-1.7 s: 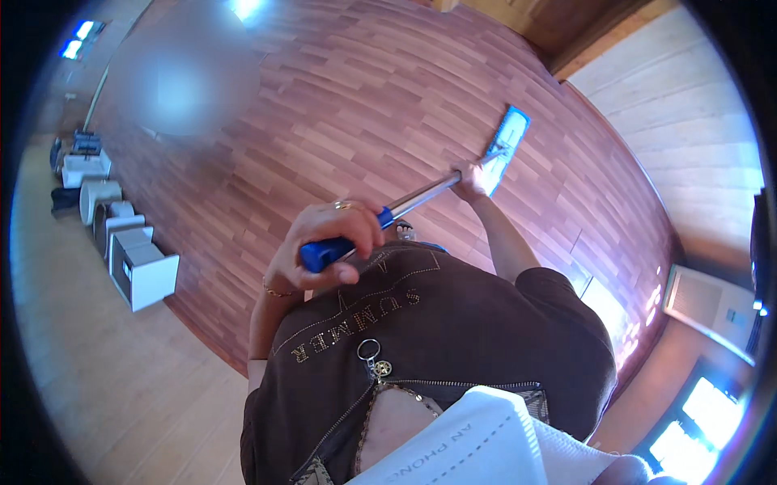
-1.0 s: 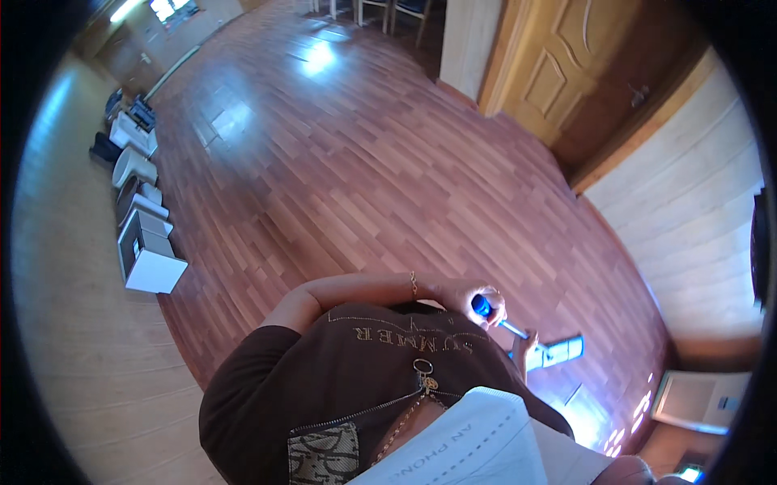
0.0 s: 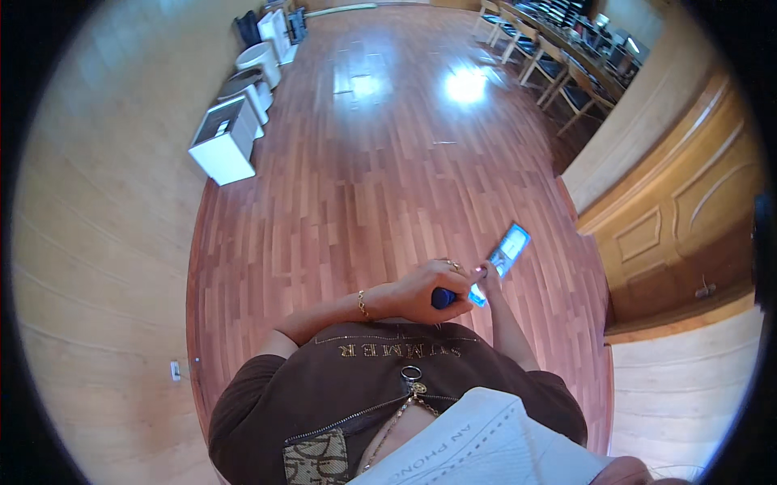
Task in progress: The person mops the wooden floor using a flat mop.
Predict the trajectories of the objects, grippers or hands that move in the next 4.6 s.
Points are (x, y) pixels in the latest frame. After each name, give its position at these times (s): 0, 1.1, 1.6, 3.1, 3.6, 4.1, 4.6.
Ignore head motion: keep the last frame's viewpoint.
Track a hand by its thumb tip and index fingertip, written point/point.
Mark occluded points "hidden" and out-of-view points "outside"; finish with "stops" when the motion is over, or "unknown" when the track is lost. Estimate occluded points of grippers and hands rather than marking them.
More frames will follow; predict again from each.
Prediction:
flat mop with blue head and metal handle: (500, 263) (344, 258) (471, 243) (558, 255) (552, 169) (469, 115) (389, 120)
left hand: (465, 309)/(453, 304) (346, 379)/(316, 366) (402, 364)/(387, 342) (503, 173)/(500, 171) (513, 159)/(509, 157) (476, 125)/(470, 120) (427, 103)/(420, 97)
right hand: (475, 267)/(480, 265) (334, 289)/(344, 284) (412, 275)/(423, 275) (515, 269)/(519, 267) (521, 204)/(522, 204) (445, 166)/(445, 164) (370, 179)/(371, 179)

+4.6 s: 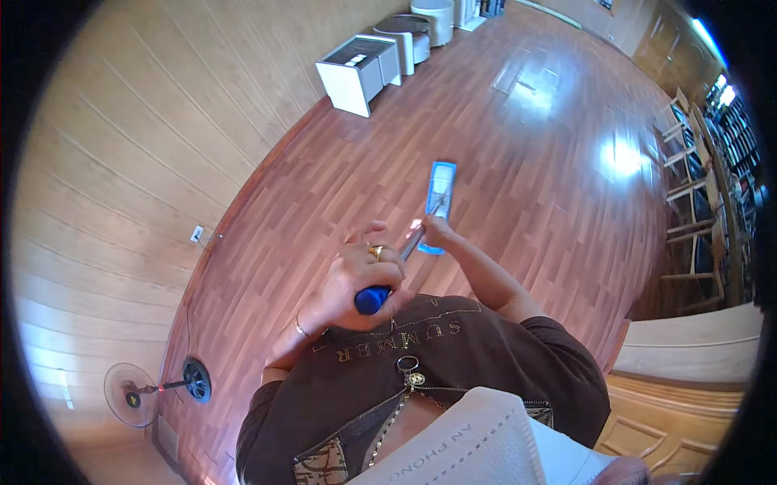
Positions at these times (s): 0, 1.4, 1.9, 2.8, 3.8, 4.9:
flat mop with blue head and metal handle: (438, 204) (469, 342) (467, 459) outside (317, 389) (291, 400)
left hand: (406, 296)/(395, 291) (333, 363)/(333, 348) (396, 441)/(396, 433) (351, 467)/(354, 460) (254, 470)/(270, 467) (146, 437)/(130, 423)
right hand: (414, 229)/(415, 229) (443, 320)/(449, 322) (467, 413)/(464, 416) (413, 426)/(416, 427) (328, 383)/(335, 359) outside

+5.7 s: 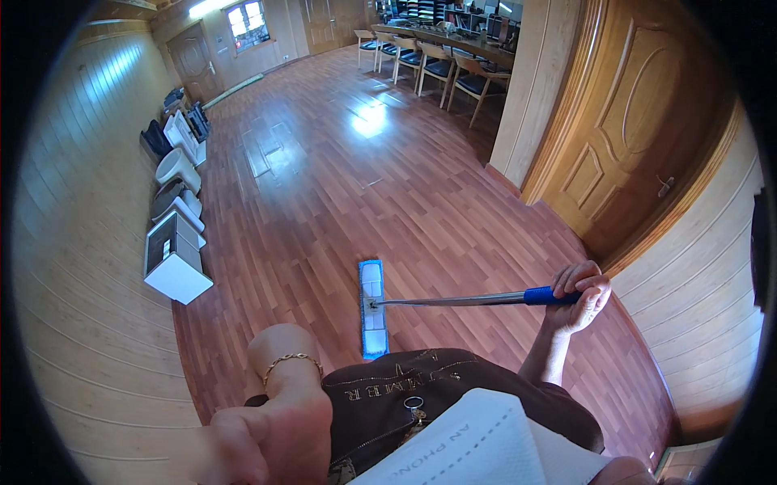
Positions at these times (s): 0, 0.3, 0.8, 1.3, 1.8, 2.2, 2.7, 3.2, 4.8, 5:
flat mop with blue head and metal handle: (373, 306) (368, 308) (356, 310) (354, 310) (351, 284) (350, 281) (353, 277) (350, 267) (296, 411) (306, 452)
right hand: (597, 298)/(579, 289) (592, 303)/(573, 292) (580, 316)/(563, 301) (580, 317)/(565, 303) (584, 315)/(567, 303) (585, 309)/(566, 296) (587, 303)/(570, 295) (587, 309)/(569, 296) (490, 429)/(456, 412) (510, 432)/(471, 426)

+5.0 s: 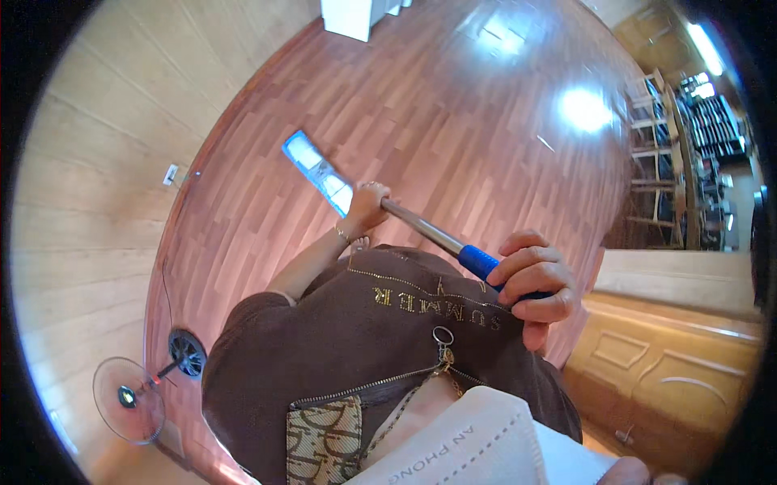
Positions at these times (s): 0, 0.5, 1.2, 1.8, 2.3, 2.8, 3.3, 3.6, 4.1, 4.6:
flat mop with blue head and metal handle: (321, 173) (247, 272) (281, 191) (429, 135) (423, 116) (349, 100) (272, 204) (262, 293) (215, 294) (205, 203)
left hand: (400, 203)/(386, 204) (302, 253)/(298, 254) (370, 215)/(367, 214) (480, 247)/(475, 240) (470, 209)/(467, 207) (397, 151)/(394, 152) (322, 205)/(317, 204) (314, 238)/(306, 239) (274, 219)/(267, 223) (264, 196)/(256, 201)
right hand: (531, 354)/(518, 309) (413, 251)/(392, 247) (543, 218)/(524, 212) (572, 367)/(571, 354) (541, 307)/(541, 308) (469, 218)/(480, 219) (458, 182)/(451, 183) (392, 182)/(385, 190) (300, 158)/(297, 166) (304, 110)/(301, 121)

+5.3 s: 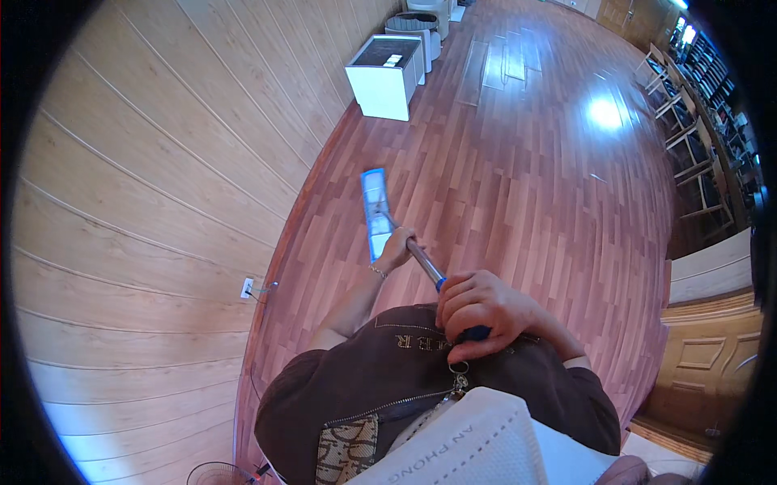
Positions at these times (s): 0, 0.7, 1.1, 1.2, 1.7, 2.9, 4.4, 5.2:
flat mop with blue head and metal handle: (378, 211) (401, 190) (389, 118) (375, 115) (370, 105) (423, 115) (560, 295) (445, 212)
left hand: (417, 234)/(413, 244) (453, 229)/(440, 226) (420, 197)/(406, 169) (410, 195)/(399, 174) (374, 182)/(342, 171) (437, 183)/(432, 172) (477, 227)/(475, 233) (386, 358)/(377, 351)
right hand: (453, 353)/(457, 336) (511, 316)/(512, 287) (440, 183)/(451, 172) (419, 174)/(430, 165) (347, 197)/(341, 183) (401, 189)/(407, 184) (504, 283)/(511, 287) (403, 271)/(406, 266)

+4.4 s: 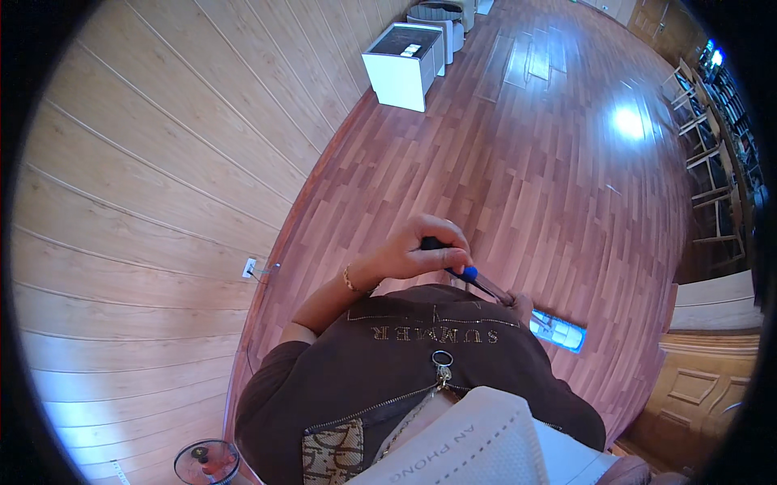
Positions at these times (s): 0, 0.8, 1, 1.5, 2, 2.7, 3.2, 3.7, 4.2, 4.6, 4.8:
flat mop with blue head and metal handle: (548, 327) (443, 229) (387, 250) (419, 289) (554, 361) (555, 451) (497, 447) (342, 416) (250, 401) (263, 415) (296, 436)
left hand: (465, 260)/(464, 264) (355, 375)/(347, 368) (341, 431)/(326, 417) (392, 482)/(383, 470) outside outside outside outside outside outside outside
right hand: (499, 300)/(505, 304) (399, 274)/(403, 270) (365, 302)/(372, 294) (395, 320)/(399, 316) (510, 345)/(516, 344) (535, 404)/(538, 408) (463, 405)/(471, 403) (347, 399)/(349, 394) (286, 402)/(285, 396) (281, 408)/(286, 406) (298, 423)/(302, 419)

